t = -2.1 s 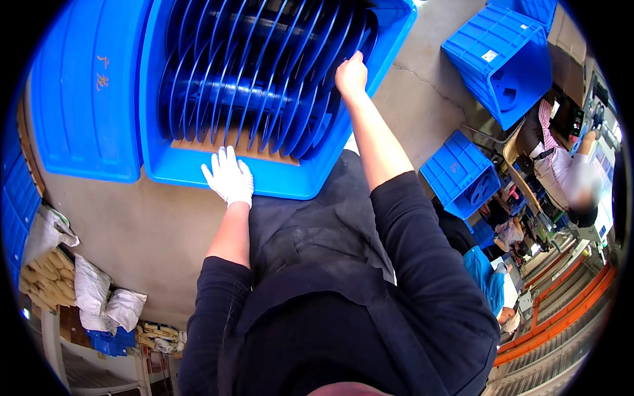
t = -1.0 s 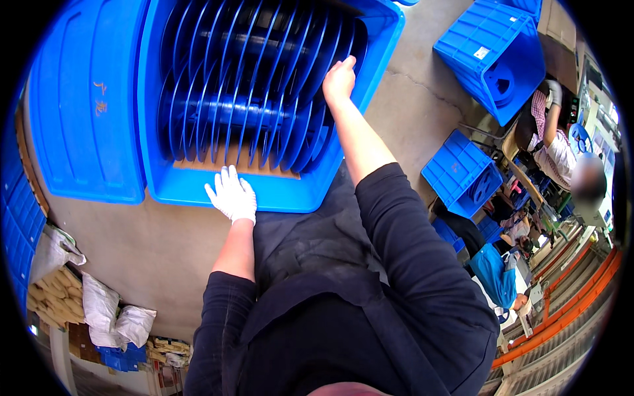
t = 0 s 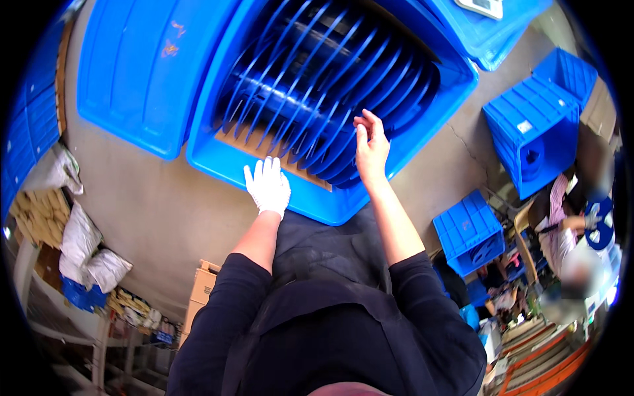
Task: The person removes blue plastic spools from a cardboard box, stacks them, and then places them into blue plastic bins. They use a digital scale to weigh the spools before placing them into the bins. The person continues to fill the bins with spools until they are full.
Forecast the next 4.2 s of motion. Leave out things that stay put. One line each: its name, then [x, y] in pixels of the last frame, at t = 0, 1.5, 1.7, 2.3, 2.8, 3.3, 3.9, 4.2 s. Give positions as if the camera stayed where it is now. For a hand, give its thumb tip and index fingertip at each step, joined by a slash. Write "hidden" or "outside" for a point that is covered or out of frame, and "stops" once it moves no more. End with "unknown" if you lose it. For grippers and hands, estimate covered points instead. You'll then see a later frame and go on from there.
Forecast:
blue plastic spool: hidden [207, 42] [111, 155] hidden outside stops
left hand: [281, 174]/[275, 158] [292, 171]/[289, 157] [290, 171]/[286, 158] [271, 175]/[268, 164] stops
right hand: [360, 126]/[364, 111] [265, 31]/[285, 21] [338, 73]/[352, 50] [521, 34]/[519, 22] [513, 22]/[507, 20] [497, 73]/[491, 71] [480, 93]/[477, 94] [492, 86]/[489, 87]

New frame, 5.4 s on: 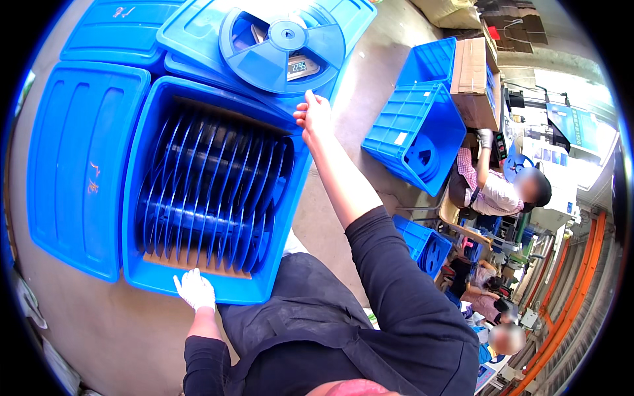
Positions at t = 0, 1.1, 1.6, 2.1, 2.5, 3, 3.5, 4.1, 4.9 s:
blue plastic spool: [284, 44] [284, 44] [284, 44] [284, 44] [280, 42] [243, 53] [192, 120] [199, 155] [178, 169]
right hand: [309, 92]/[311, 94] [295, 154]/[289, 161] [296, 154]/[289, 161] [319, 117]/[304, 119] [331, 70]/[317, 64] [334, 94]/[324, 79] [294, 146]/[282, 132] [280, 180]/[269, 169] [226, 187]/[223, 171]

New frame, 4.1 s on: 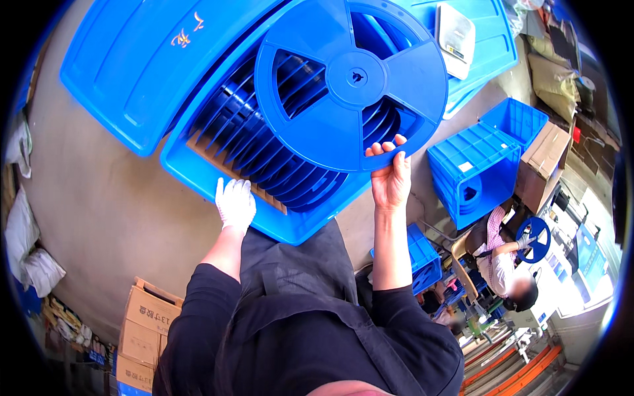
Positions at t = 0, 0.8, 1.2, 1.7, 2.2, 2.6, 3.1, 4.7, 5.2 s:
blue plastic spool: [353, 81] [328, 78] [316, 71] [322, 70] [305, 56] [287, 45] stops
right hand: [405, 151]/[398, 135] [378, 132]/[372, 113] [358, 119]/[357, 100] [359, 114]/[356, 96] [313, 62]/[316, 53] [277, 30]/[297, 24] [270, 71]/[291, 37] [309, 205]/[321, 183] [389, 135]/[407, 129]

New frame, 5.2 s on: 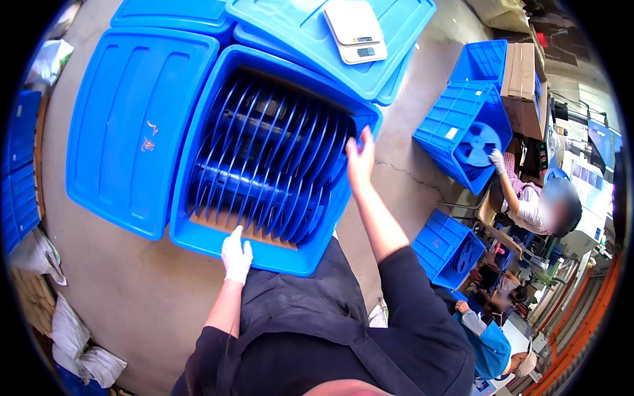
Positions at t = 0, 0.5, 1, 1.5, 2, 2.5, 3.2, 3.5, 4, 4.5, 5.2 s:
blue plastic bin lid: [332, 30] [340, 32] [328, 86] [285, 154] [275, 165] [270, 169] [245, 193] stops
small digital scale: [355, 31] [359, 33] [349, 128] [307, 219] [286, 229] [284, 227] [292, 223] stops
blue plastic bin lid: [134, 127] [134, 127] [134, 127] [134, 127] [134, 127] [134, 127] [122, 142] [83, 162] [81, 110] hidden hidden
blue plastic spool: hidden hidden hidden hidden hidden hidden hidden hidden hidden [188, 93] [218, 91]
left hand: [248, 243]/[240, 227] [264, 197]/[261, 184] [238, 131]/[229, 124] [224, 246]/[220, 245] [207, 240]/[204, 238] [202, 233]/[204, 231] [145, 211]/[152, 210] [112, 237]/[124, 229] [82, 171]/[95, 160] [106, 104]/[116, 92] [118, 196]/[106, 185]
right hand: [349, 144]/[364, 131] [367, 95]/[380, 95] [358, 191]/[372, 178] [338, 257]/[351, 241] [316, 266]/[330, 252] [314, 260]/[329, 246] [257, 286]/[273, 273] [145, 215]/[164, 191] [120, 121]/[141, 89] [188, 131]/[198, 123] [206, 111]/[211, 114]

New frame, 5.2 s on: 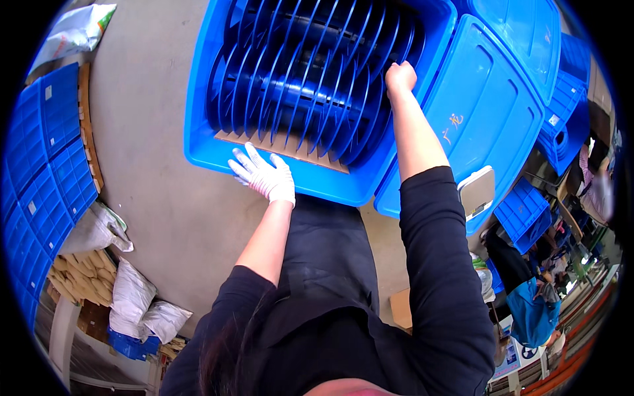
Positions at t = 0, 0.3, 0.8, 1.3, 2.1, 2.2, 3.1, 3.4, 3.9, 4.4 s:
blue plastic spool: [408, 45] [423, 51] [501, 185] [480, 191] [472, 169] [473, 169] [461, 168] stops
left hand: [270, 155]/[247, 143] [272, 156]/[259, 142] [258, 143]/[245, 134] [291, 147]/[258, 145] [308, 147]/[280, 143] [308, 146]/[280, 141] [302, 146]/[276, 140] stops
right hand: [394, 63]/[396, 66] [413, 69]/[407, 71] [517, 282]/[512, 248] [439, 227]/[450, 223] [441, 210]/[453, 203] [441, 213]/[452, 207] [431, 219]/[426, 214] [385, 241]/[382, 237] [360, 266]/[362, 263] [371, 263]/[374, 258]

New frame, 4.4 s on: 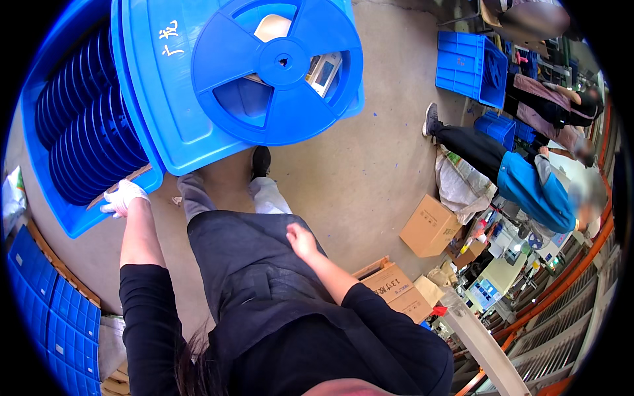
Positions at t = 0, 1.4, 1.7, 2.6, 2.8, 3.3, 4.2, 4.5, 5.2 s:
blue plastic spool: [279, 64] [96, 20] [89, 29] [110, 37] [117, 34] [74, 70] [74, 70] hidden hidden
blue plastic spool: hidden [149, 109] [149, 109] [149, 109] [149, 109] [149, 109] [121, 123] [92, 133] [338, 59]
left hand: [122, 180]/[106, 193] [140, 182]/[118, 187] [93, 213]/[80, 227] [90, 215]/[83, 223] [89, 216]/[82, 225] [91, 217]/[79, 236] [93, 215]/[84, 225] [90, 214]/[85, 220] [104, 201]/[99, 221]
right hand: [290, 231]/[291, 224] [123, 10]/[124, 27] [96, 16]/[112, 24] [115, 42]/[133, 15] [122, 47]/[143, 16] [99, 106]/[100, 85] [91, 143]/[98, 139] [49, 163]/[55, 152] [281, 151]/[296, 129]

